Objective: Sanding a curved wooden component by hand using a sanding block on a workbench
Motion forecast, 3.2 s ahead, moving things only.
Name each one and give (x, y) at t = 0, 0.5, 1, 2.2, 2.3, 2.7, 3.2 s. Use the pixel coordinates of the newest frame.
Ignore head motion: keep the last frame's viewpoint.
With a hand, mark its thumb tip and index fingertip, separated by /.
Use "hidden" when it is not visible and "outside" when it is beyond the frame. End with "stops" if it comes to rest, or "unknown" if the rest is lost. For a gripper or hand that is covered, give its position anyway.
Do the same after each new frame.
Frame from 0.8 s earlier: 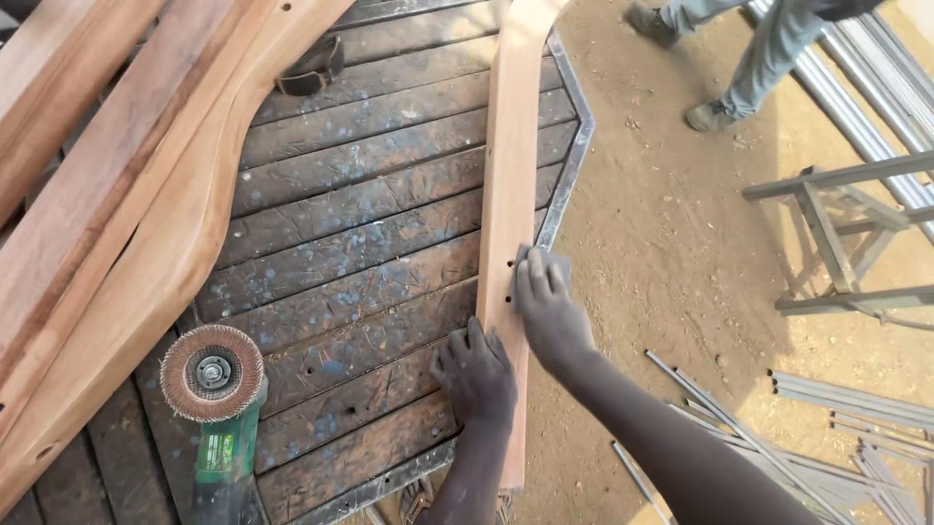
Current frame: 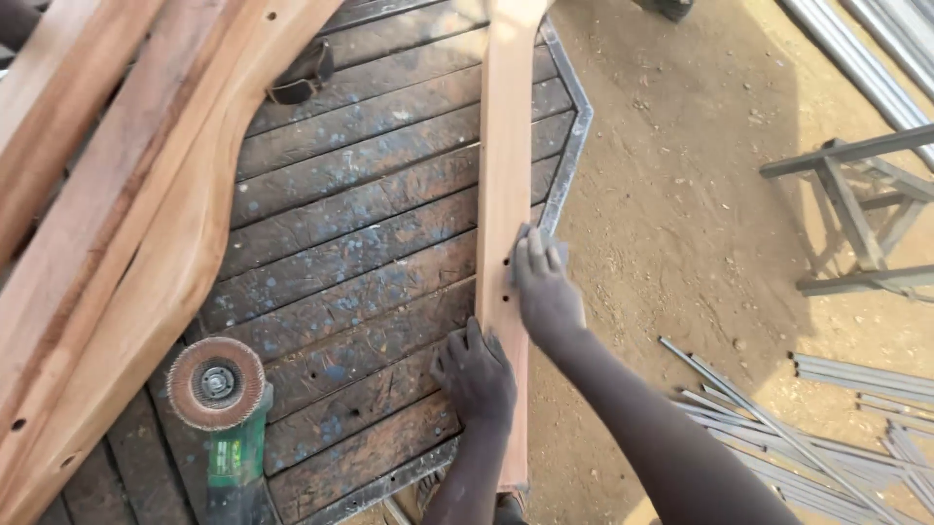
grey sandpaper pad: (539, 255) (531, 248) (535, 59) (501, 298) (503, 259) (503, 317) (489, 489)
long curved pale wooden piece: (506, 153) (503, 143) (506, 152) (491, 126) (495, 138) (510, 144) (494, 153)
left hand: (479, 323)/(464, 316) (484, 328)/(468, 314) (484, 329)/(468, 312) (473, 327)/(464, 331) (475, 329)/(468, 334) (481, 345)/(469, 345) (428, 519)/(455, 462)
right hand: (532, 279)/(518, 235) (530, 276)/(522, 231) (529, 81)/(525, 46) (536, 294)/(487, 286) (522, 258)/(487, 256) (527, 311)/(478, 312) (536, 506)/(483, 501)

